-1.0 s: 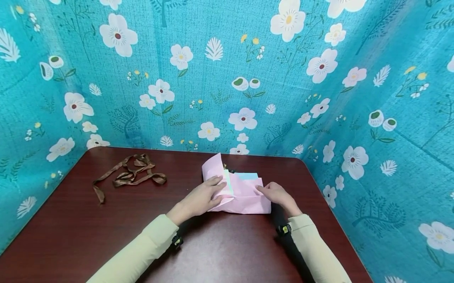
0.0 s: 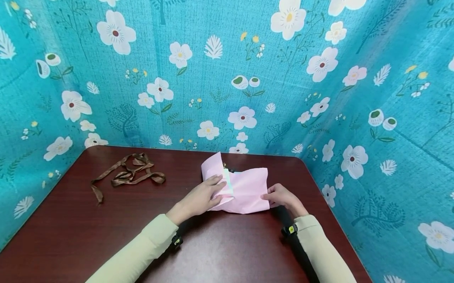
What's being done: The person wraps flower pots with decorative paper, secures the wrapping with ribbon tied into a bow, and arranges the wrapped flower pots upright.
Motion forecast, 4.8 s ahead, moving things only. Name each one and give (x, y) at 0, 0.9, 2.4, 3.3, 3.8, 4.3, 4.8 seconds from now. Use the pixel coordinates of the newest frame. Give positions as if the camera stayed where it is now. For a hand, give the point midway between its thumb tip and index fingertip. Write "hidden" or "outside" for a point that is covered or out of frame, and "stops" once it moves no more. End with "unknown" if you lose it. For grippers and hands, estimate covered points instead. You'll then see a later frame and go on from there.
right hand: (266, 199) (262, 195) (265, 188) (265, 184) (262, 179) (266, 182) (266, 187)

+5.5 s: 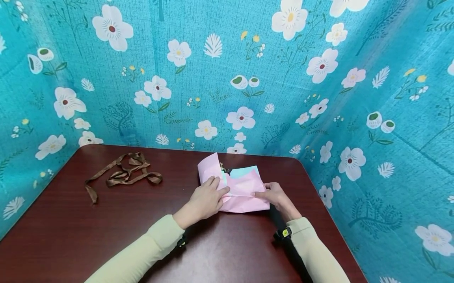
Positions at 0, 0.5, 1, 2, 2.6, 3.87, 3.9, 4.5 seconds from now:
flower pot in pink wrapping paper: (233, 187) (231, 186) (231, 185) (228, 184) (230, 184) (224, 184) stops
right hand: (260, 192) (256, 189) (252, 181) (250, 171) (253, 168) (235, 167) (235, 168) (230, 169)

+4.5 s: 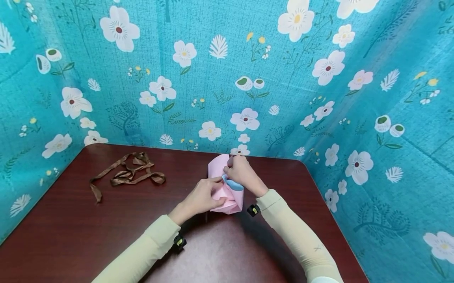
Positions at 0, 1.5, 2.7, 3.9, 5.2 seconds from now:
left hand: (230, 192) (223, 187) (221, 191) (222, 195) (224, 195)
right hand: (234, 170) (224, 180) (232, 197) (232, 207) (235, 188)

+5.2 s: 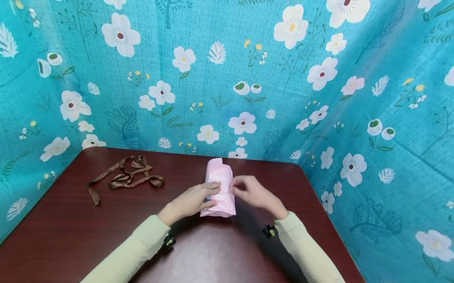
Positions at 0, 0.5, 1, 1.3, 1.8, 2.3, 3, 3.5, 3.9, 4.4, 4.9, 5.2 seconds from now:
left hand: (222, 197) (224, 199) (224, 199) (226, 199) (223, 197) (221, 197) (219, 199) (218, 199) (219, 199) (215, 194) stops
right hand: (234, 190) (226, 166) (224, 166) (225, 166) (229, 190) (222, 198) (224, 200) (218, 202) (221, 194) (219, 188) (217, 188) (216, 191)

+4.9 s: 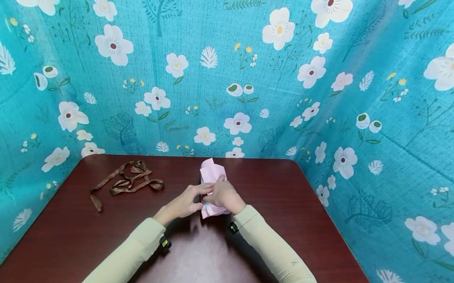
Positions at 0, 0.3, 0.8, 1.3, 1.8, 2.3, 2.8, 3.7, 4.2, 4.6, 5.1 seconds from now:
brown satin ribbon: (131, 181) (131, 181) (131, 181) (132, 180) (132, 180) (133, 178) (143, 174) (155, 173) (148, 172) (152, 171) (155, 174)
left hand: (213, 194) (212, 194) (172, 177) unknown

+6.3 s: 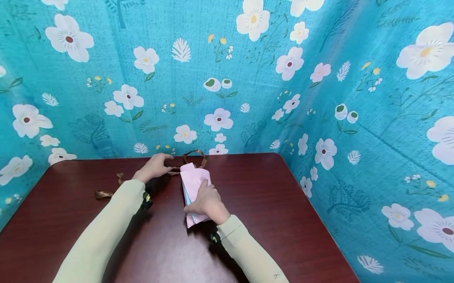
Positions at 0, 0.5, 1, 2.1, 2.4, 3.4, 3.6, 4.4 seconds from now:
flower pot in pink wrapping paper: (196, 194) (195, 195) (195, 194) (195, 194) (194, 194) (196, 182) (188, 176) (171, 174)
brown satin ribbon: (169, 171) (142, 181) (140, 185) (113, 185) (152, 176) (145, 184) (142, 185) (136, 185)
left hand: (175, 163) (126, 191) (94, 189) (174, 165) (161, 177) (156, 184) (153, 185) (146, 185)
right hand: (199, 198) (198, 197) (197, 197) (198, 197) (197, 197) (199, 180) (191, 173) (172, 174)

